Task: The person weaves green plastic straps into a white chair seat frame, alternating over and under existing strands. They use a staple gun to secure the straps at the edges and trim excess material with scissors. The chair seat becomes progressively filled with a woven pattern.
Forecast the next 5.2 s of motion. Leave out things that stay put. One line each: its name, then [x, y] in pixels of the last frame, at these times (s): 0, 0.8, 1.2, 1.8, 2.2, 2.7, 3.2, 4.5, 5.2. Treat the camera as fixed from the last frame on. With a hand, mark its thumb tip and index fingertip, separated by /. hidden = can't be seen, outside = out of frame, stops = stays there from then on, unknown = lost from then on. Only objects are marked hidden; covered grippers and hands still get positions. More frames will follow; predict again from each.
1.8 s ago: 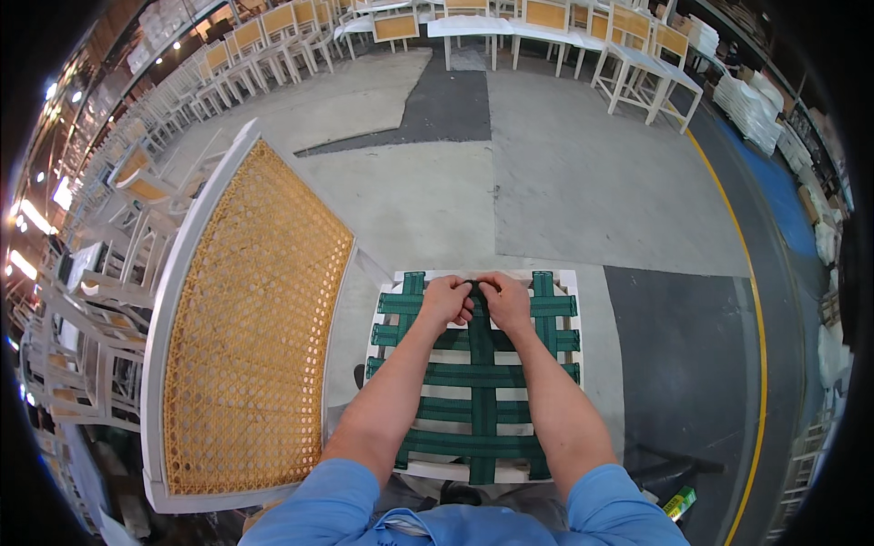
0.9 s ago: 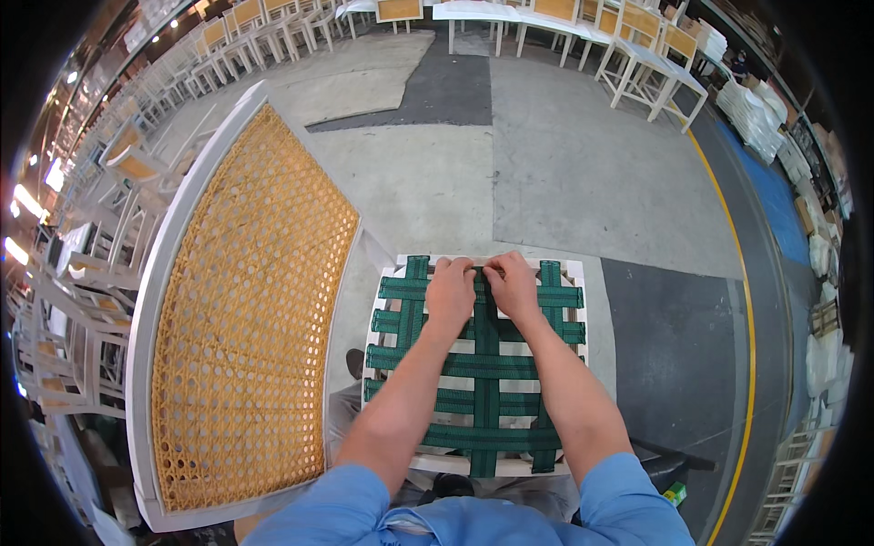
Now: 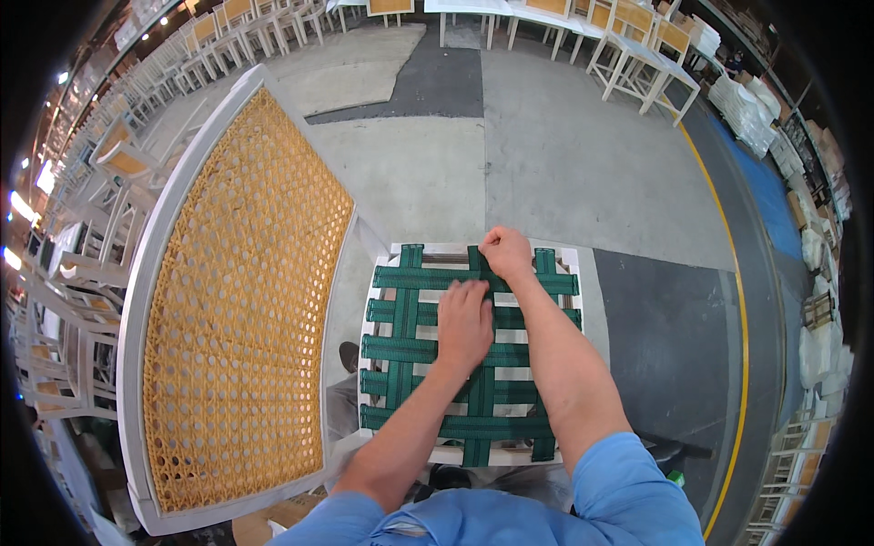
green webbing strap: [479, 280] [487, 300] [508, 303] [484, 308] [489, 312] [488, 322] [490, 328] [492, 342] [494, 345]
yellow pneumatic staple gun: hidden [623, 504] [625, 510] [666, 476] [629, 395] [558, 293] [516, 267] stops
left hand: [489, 302]/[484, 283] [493, 281]/[483, 250] [516, 277]/[507, 246] [487, 278]/[480, 247] [493, 278]/[494, 249] [491, 281]/[494, 249] [489, 279]/[485, 248] [481, 290]/[479, 265] [478, 285]/[477, 262]
right hand: [481, 246]/[485, 245] [648, 470]/[653, 473] [618, 512]/[621, 514] [655, 469]/[668, 455] [619, 389]/[618, 371] [546, 257]/[546, 262] [494, 236]/[500, 249] [484, 239]/[491, 251] [490, 243]/[496, 254]

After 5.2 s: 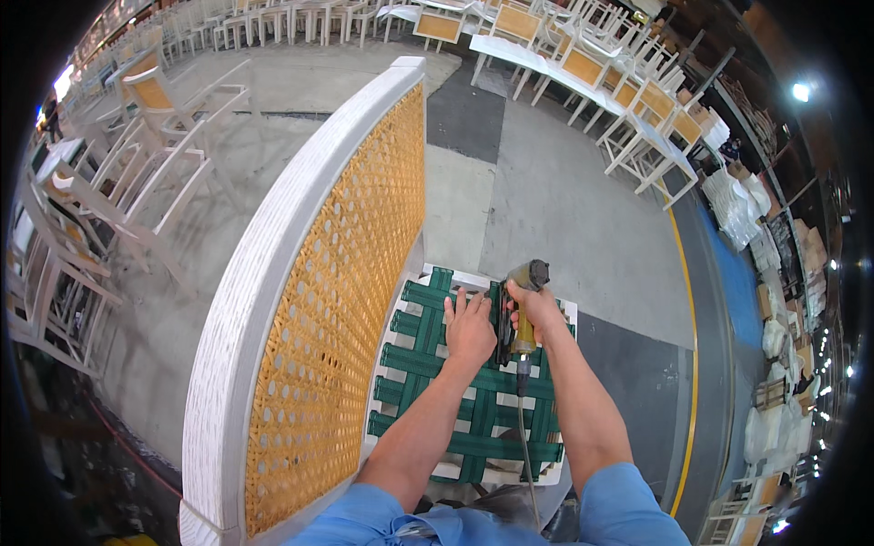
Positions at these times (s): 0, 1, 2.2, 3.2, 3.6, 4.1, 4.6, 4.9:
green webbing strap: [488, 375] [443, 458] [438, 446] [445, 474] [449, 462] [463, 456] [452, 440] [443, 444]
yellow pneumatic staple gun: [522, 310] [621, 524] [572, 536] stops
left hand: [484, 318]/[487, 298] [426, 438]/[426, 447] [421, 421]/[431, 430] [443, 509]/[428, 512] [470, 458]/[482, 422] [468, 457]/[492, 421] [470, 454]/[490, 420] [441, 469]/[447, 481]
right hand: [507, 284]/[509, 295] [618, 509]/[614, 511] outside [446, 455]/[437, 465] [436, 454]/[444, 449] [473, 451]/[442, 462] [467, 403]/[458, 401] [465, 411]/[454, 407]

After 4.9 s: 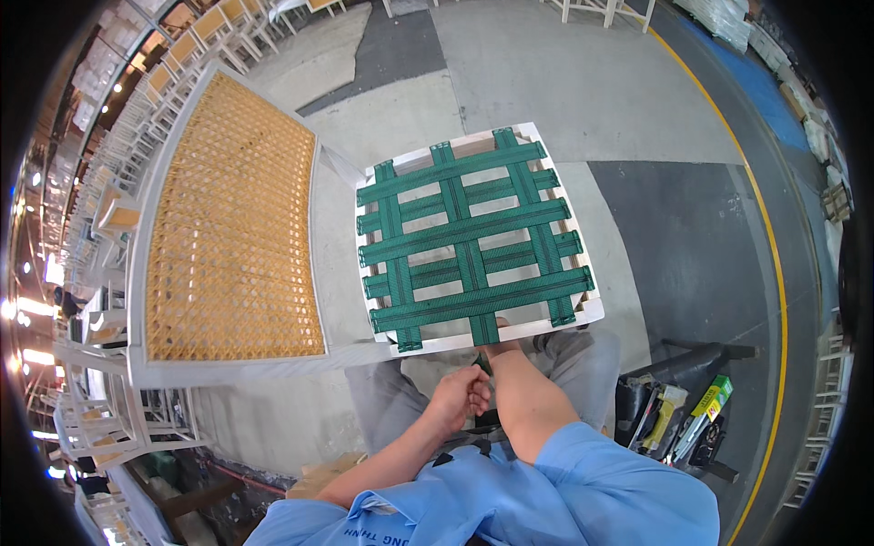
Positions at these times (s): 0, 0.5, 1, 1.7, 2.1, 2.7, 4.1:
green webbing strap: [485, 341] [493, 363] [492, 381] [488, 359] [474, 336] [502, 312] [520, 317]
yellow pneumatic staple gun: [664, 415] [664, 415] [664, 415] [664, 415] [664, 415] hidden [543, 362]
left hand: [477, 367]/[490, 379] [465, 331]/[488, 332] [466, 328]/[483, 326] [478, 321]/[487, 322] [482, 300]/[489, 302] [518, 322]/[512, 304] [527, 312]/[522, 298]
right hand: [503, 300]/[487, 299] [515, 293]/[498, 291] [507, 293]/[493, 291] [511, 298]/[497, 295] [632, 387]/[631, 379] [658, 386]/[666, 372] [512, 360]/[525, 362]

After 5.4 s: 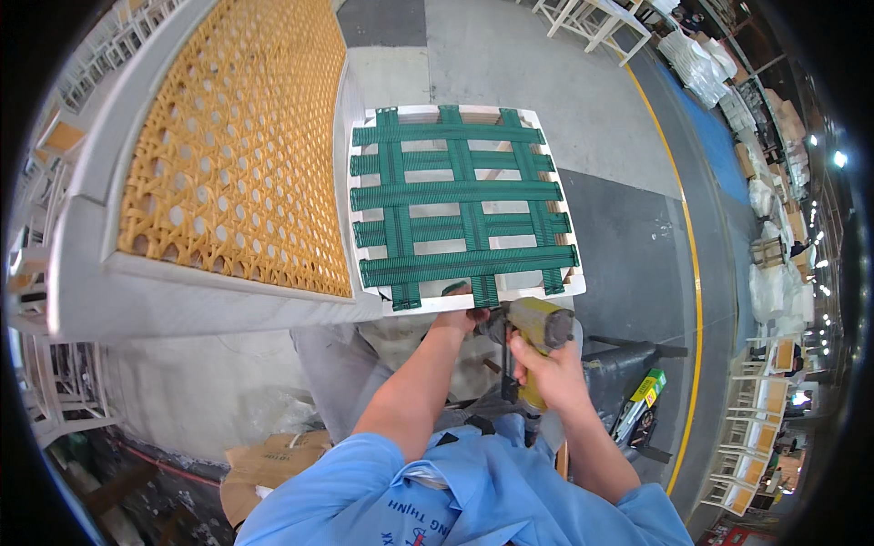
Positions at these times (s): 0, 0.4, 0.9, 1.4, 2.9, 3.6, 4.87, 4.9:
green webbing strap: [483, 292] [483, 325] [463, 295] [461, 293] [477, 299] [480, 298] [466, 344] [472, 341]
yellow pneumatic staple gun: [533, 348] [567, 363] [532, 337] [521, 335] [628, 410] stops
left hand: [472, 279]/[480, 283] [475, 368]/[485, 348] [474, 254]/[478, 255] [475, 254]/[476, 248] [477, 327]/[470, 313] [469, 280]/[479, 291] [491, 302]/[493, 319] [487, 298]/[489, 317]
right hand: [511, 341]/[515, 340] [549, 350]/[549, 349] [512, 330]/[511, 323] [497, 331]/[504, 323] [616, 407]/[617, 403] [600, 394]/[611, 384] [605, 459]/[613, 452] [607, 465]/[616, 455]

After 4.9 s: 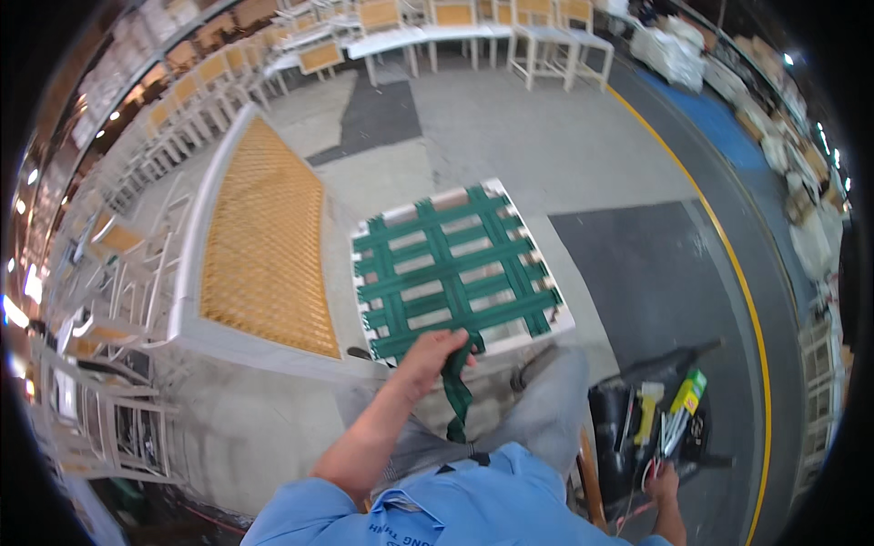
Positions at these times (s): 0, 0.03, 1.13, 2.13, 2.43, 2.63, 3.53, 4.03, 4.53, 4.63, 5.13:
green webbing strap: [457, 369] [462, 366] [452, 363] [447, 375] [434, 390] [428, 391] [466, 349] [451, 345] [445, 298] [438, 294] [447, 293]
red-handled scissors: [655, 464] [664, 469] [535, 349] [664, 458] [648, 487] [648, 487] hidden hidden hidden hidden hidden
left hand: [472, 330]/[480, 346] [467, 327]/[476, 344] [458, 324]/[468, 337] [424, 325]/[431, 313] [424, 371]/[435, 364] [418, 367]/[431, 357] [442, 322]/[449, 316] [443, 328]/[452, 324] [323, 344]/[340, 335] [365, 306]/[373, 297] [436, 289]/[437, 280]
right hand: [657, 479]/[666, 469] [659, 485]/[669, 472] [532, 363]/[528, 336] [661, 465]/[670, 462] [656, 483]/[666, 481] [615, 407]/[616, 399] [501, 377]/[500, 391] [432, 305]/[443, 308] [441, 255]/[443, 253] [433, 253]/[434, 249] [441, 252]/[437, 251]

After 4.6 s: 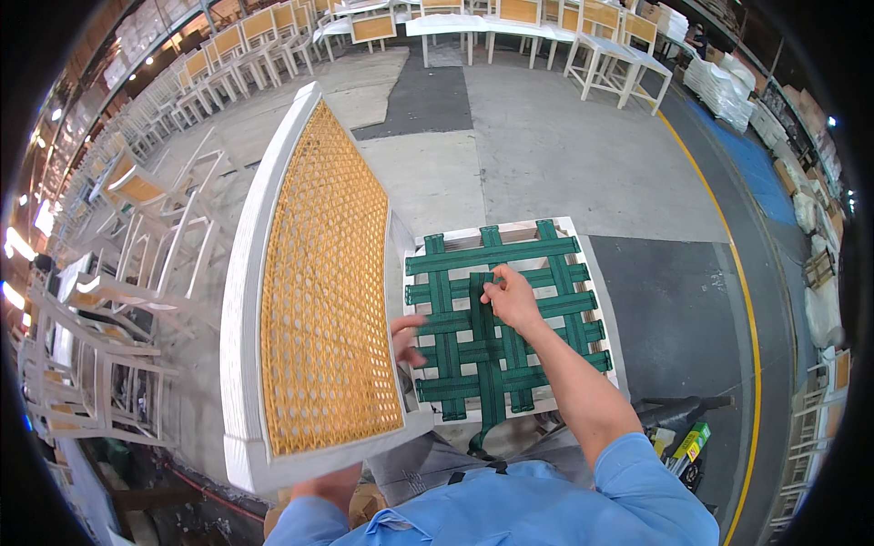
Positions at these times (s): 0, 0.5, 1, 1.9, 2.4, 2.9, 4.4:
green webbing strap: [485, 328] [491, 325] [487, 314] [481, 290] [480, 292] [478, 270] [479, 312]
left hand: [411, 335]/[418, 323] [483, 321]/[480, 308] [479, 316]/[479, 302] [469, 258]/[471, 266] [473, 270]/[470, 259] [468, 258]/[464, 246] [480, 257]/[471, 232]
right hand: [486, 284]/[487, 279] [492, 282]/[486, 279] [489, 289]/[488, 295] [480, 266]/[481, 254] [480, 264]/[482, 259] [477, 238]/[476, 238] [648, 457]/[662, 455]

